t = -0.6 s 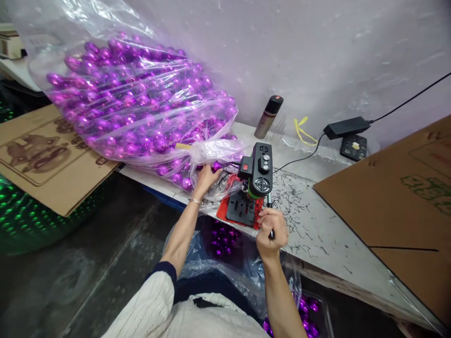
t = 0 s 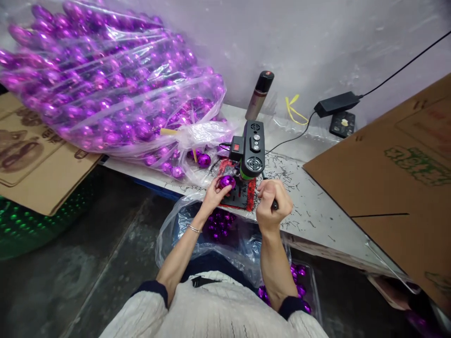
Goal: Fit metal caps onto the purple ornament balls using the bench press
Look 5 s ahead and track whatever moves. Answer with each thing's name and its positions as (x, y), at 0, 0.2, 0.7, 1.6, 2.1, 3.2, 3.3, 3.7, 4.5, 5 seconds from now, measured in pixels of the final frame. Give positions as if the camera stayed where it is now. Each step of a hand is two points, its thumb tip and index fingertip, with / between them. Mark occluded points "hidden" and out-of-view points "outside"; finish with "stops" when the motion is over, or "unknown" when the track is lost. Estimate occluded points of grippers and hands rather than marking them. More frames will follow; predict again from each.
bench press lever handle: (273, 202) (272, 202) (268, 204) (257, 208) (259, 208) (265, 207) (268, 205) stops
purple ornament ball: (227, 183) (231, 185) (237, 186) (237, 187) (237, 187) hidden hidden hidden hidden hidden
purple ornament ball: (204, 161) (204, 161) (204, 161) (204, 161) (204, 161) (209, 175) (216, 183) (232, 185) (236, 186) (232, 185)
left hand: (231, 185)/(225, 177) (237, 192)/(229, 178) (242, 195)/(236, 178) (241, 195)/(235, 179) (241, 193)/(236, 178) (211, 172)/(211, 165) (214, 180)/(217, 176) (238, 190)/(229, 175) (240, 193)/(234, 176) (235, 192)/(229, 175)
right hand: (266, 186)/(257, 197) (265, 187)/(256, 197) (263, 192)/(254, 201) (254, 205)/(247, 207) (257, 201)/(249, 207) (261, 195)/(252, 203) (263, 192)/(254, 201) stops

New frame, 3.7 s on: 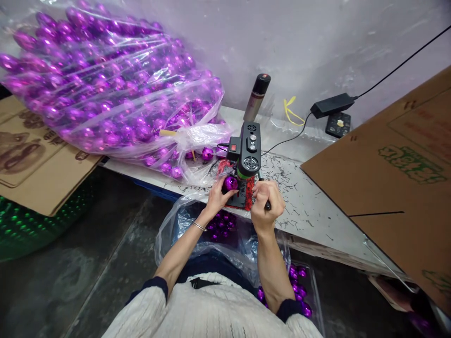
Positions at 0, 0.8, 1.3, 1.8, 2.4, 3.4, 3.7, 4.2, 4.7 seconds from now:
bench press lever handle: (267, 202) (266, 203) (265, 203) (265, 204) (264, 204) (256, 208) (252, 207) (264, 205) (260, 207)
purple ornament ball: (230, 184) (234, 185) (229, 184) (230, 184) (235, 187) (236, 187) (236, 186) (229, 204) hidden
left hand: (237, 190)/(228, 176) (239, 193)/(233, 176) (234, 192)/(228, 176) (233, 193)/(229, 176) (240, 194)/(235, 176) (241, 197)/(235, 178) (240, 195)/(236, 179) (234, 214)/(230, 194) (208, 156)/(207, 151)
right hand: (261, 188)/(252, 198) (260, 189)/(251, 197) (260, 190)/(250, 197) (259, 191)/(250, 198) (257, 192)/(250, 200) (253, 204)/(245, 207) (249, 204)/(243, 208) (260, 192)/(252, 202) (256, 197)/(247, 205)

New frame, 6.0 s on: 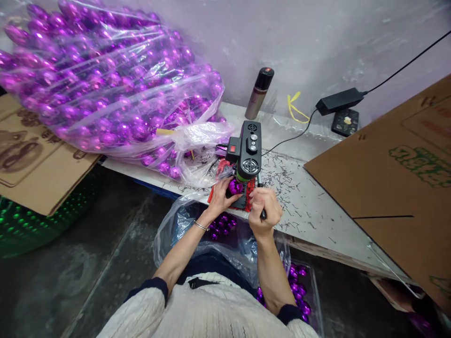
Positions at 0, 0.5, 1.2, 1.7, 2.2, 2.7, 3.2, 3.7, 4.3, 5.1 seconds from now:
bench press lever handle: (263, 209) (255, 210) (259, 210) (263, 208) (261, 208) (267, 205) (266, 207) (264, 209) (255, 210) (270, 201)
purple ornament ball: (235, 187) (235, 186) (233, 188) (213, 239) hidden hidden hidden hidden hidden hidden
purple ornament ball: hidden hidden hidden hidden (194, 155) (218, 176) (231, 184) (236, 187) stops
left hand: (241, 194)/(234, 178) (241, 194)/(234, 179) (241, 193)/(235, 178) (211, 182)/(207, 168) (200, 150)/(196, 146) (219, 172)/(219, 170) (235, 192)/(226, 178) (239, 196)/(234, 179) stops
right hand: (256, 197)/(248, 205) (251, 207)/(244, 208) (255, 199)/(247, 205) (258, 195)/(248, 204) (256, 196)/(247, 205) (262, 189)/(252, 201) (261, 193)/(251, 201) (258, 196)/(249, 202) (251, 206)/(245, 208) (264, 189)/(253, 198)

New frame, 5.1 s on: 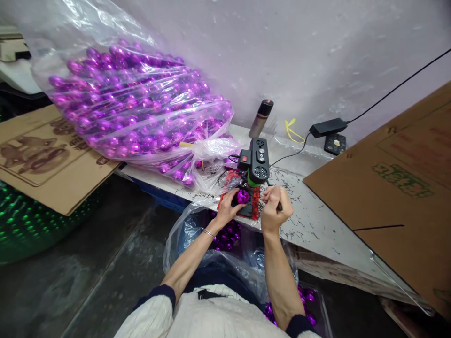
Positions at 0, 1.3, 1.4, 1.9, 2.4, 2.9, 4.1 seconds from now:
bench press lever handle: (278, 204) (268, 210) (268, 210) (274, 207) (276, 206) (277, 206) (271, 210)
purple ornament ball: hidden (225, 165) (224, 168) (226, 188) (226, 191) (228, 190) (242, 196)
left hand: (244, 205)/(239, 189) (232, 165)/(231, 161) (226, 166)/(226, 163) (222, 185)/(225, 183) (228, 189)/(227, 188) (234, 192)/(230, 187) (246, 205)/(241, 187)
right hand: (272, 193)/(262, 202) (265, 201)/(256, 209) (265, 201)/(256, 208) (269, 195)/(261, 203) (270, 193)/(262, 203) (271, 192)/(263, 202) (265, 200)/(259, 207)

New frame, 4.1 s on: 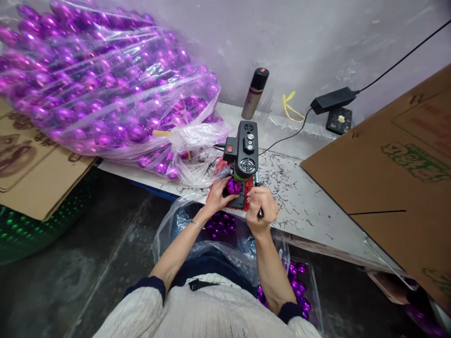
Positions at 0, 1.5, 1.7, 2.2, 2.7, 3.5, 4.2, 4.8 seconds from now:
left hand: (238, 196)/(232, 177) (239, 196)/(233, 178) (237, 203)/(232, 184) (221, 200)/(225, 192) (232, 155)/(230, 157) (218, 186)/(219, 176) (228, 193)/(225, 178) (231, 190)/(224, 174)

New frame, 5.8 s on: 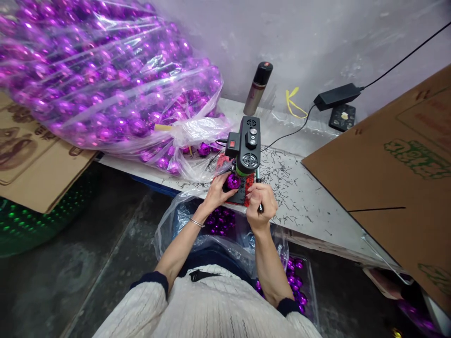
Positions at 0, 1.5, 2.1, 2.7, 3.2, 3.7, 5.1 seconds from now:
purple ornament ball: (204, 149) (204, 149) (204, 149) (204, 149) (204, 149) (204, 149) (234, 182)
left hand: (237, 190)/(232, 173) (239, 192)/(233, 174) (239, 192)/(234, 175) (238, 191)/(234, 175) (234, 197)/(228, 179) (209, 154)/(204, 147) (238, 190)/(233, 173)
right hand: (254, 192)/(246, 200) (256, 189)/(248, 197) (251, 200)/(244, 203) (250, 201)/(243, 203) (261, 185)/(252, 197) (255, 191)/(246, 199) (254, 191)/(246, 198)

